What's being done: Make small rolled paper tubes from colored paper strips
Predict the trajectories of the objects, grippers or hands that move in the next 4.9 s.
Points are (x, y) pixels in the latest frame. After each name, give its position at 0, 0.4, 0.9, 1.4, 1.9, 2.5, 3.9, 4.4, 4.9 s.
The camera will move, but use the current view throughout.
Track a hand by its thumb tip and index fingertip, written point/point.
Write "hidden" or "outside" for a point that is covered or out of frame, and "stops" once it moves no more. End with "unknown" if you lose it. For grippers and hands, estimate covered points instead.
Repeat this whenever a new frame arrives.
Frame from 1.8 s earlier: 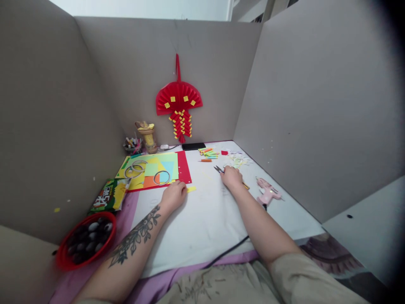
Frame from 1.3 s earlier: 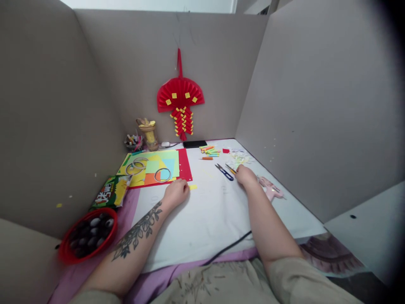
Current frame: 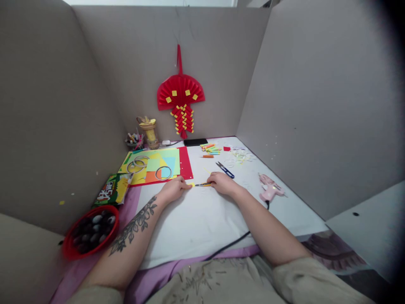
yellow craft knife: (206, 185) (206, 186) (202, 187) (199, 190) (194, 193) (208, 179) (215, 179) stops
left hand: (190, 187)/(191, 188) (188, 188)/(192, 188) (186, 189)/(192, 188) (185, 189)/(192, 188) (186, 189)/(189, 191) (183, 189)/(182, 190) (184, 188)/(184, 189) (161, 172)/(159, 169) (156, 169)/(152, 168)
right hand: (212, 184)/(207, 185) (211, 185)/(206, 187) (210, 187)/(204, 189) (204, 189)/(199, 191) (196, 193)/(192, 194) (206, 182)/(202, 179) unknown

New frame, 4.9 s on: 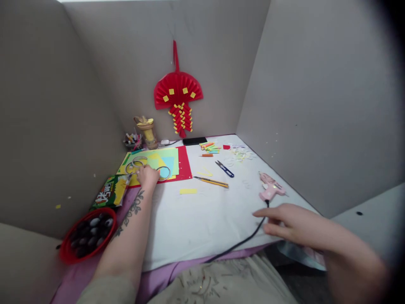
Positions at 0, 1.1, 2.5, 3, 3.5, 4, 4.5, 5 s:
yellow paper strip: (188, 192) (186, 194) (182, 167) stops
light green paper square: (151, 164) (175, 169) (190, 189) (194, 187) stops
thin tape roll: (163, 172) (163, 172) (169, 165) (194, 173) (193, 174) (186, 179) (156, 170) (153, 178)
left hand: (155, 169)/(151, 168) (173, 179)/(173, 168) (171, 172)/(172, 173) (191, 179)/(189, 182) (191, 180)/(190, 183) (185, 180)/(188, 183) (163, 171)/(164, 175) (185, 191)/(190, 192)
right hand: (265, 228)/(256, 218) (195, 197)/(192, 193) (200, 181)/(199, 176) (198, 172)/(195, 164) (198, 171)/(195, 172) (204, 170)/(204, 171) (207, 165)/(208, 167) (197, 185)/(203, 184)

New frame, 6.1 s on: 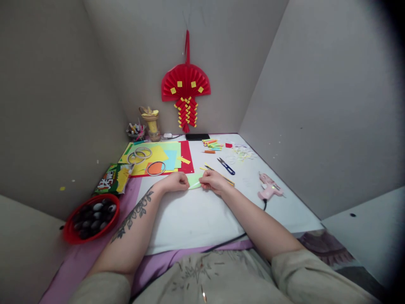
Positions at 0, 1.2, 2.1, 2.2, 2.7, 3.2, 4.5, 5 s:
left hand: (186, 188)/(188, 189) (186, 188)/(187, 189) (186, 188)/(191, 186) (186, 188)/(192, 187) (186, 188)/(194, 187) (186, 188)/(194, 187) (190, 190)/(200, 184) (193, 190)/(200, 186)
right hand: (199, 180)/(204, 178) (200, 182)/(205, 179) (205, 184)/(205, 183) (204, 183)/(205, 182) (204, 183)/(205, 183) (204, 183)/(205, 183) (194, 141)/(195, 135) (196, 143)/(194, 136)

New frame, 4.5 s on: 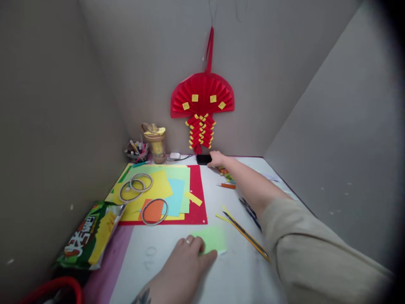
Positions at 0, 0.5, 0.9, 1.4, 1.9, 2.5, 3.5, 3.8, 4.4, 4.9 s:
left hand: (203, 265)/(217, 254) (206, 264)/(216, 254) (207, 271)/(217, 253) (205, 268)/(217, 254) (204, 264)/(217, 254) (203, 265)/(217, 255) (203, 267)/(217, 254) (204, 268)/(217, 255) (210, 276)/(221, 251) (213, 271)/(226, 249)
right hand: (207, 166)/(208, 157) (210, 169)/(207, 157) (210, 169)/(203, 156) (214, 162)/(210, 155) (226, 161)/(218, 157) (215, 163)/(223, 154) (222, 157)/(220, 152) (220, 160)/(215, 156) (220, 159)/(213, 152) (209, 161)/(202, 154)

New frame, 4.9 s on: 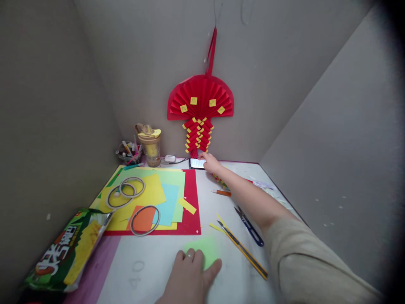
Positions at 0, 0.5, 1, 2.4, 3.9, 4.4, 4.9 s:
left hand: (205, 287)/(220, 262) (205, 283)/(219, 263) (202, 280)/(212, 269) (200, 276)/(200, 278) unknown
right hand: (206, 165)/(199, 158) (204, 165)/(198, 156) (215, 164)/(207, 157) (218, 179)/(210, 182) (212, 290)/(207, 267) (219, 277)/(218, 263) outside/(191, 275)

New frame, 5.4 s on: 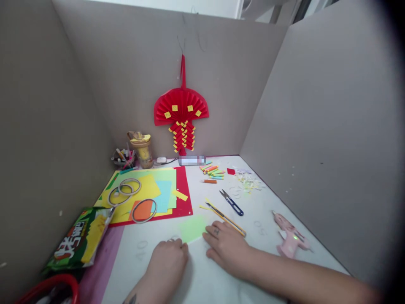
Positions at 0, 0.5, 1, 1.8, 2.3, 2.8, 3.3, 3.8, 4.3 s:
light green paper square: (192, 228) (195, 236) (196, 235) (195, 237) (191, 239) stops
thin tape roll: (144, 210) (144, 210) (144, 210) (144, 210) (144, 210) (144, 210) (144, 210) (165, 207) (189, 217)
left hand: (182, 253)/(184, 256) (187, 252)/(184, 253) (181, 257)/(183, 257) (184, 258)/(186, 256) (175, 241)/(177, 243) (175, 234)/(175, 224) (172, 231)/(178, 227) (161, 219)/(163, 219) (185, 235)/(188, 237)
right hand: (206, 252)/(206, 239) (217, 245)/(203, 244) (210, 247)/(200, 242) (217, 236)/(210, 230) (216, 232)/(215, 231) (214, 228)/(211, 231) (159, 213)/(151, 211) (192, 220)/(184, 215) (200, 215)/(194, 209)

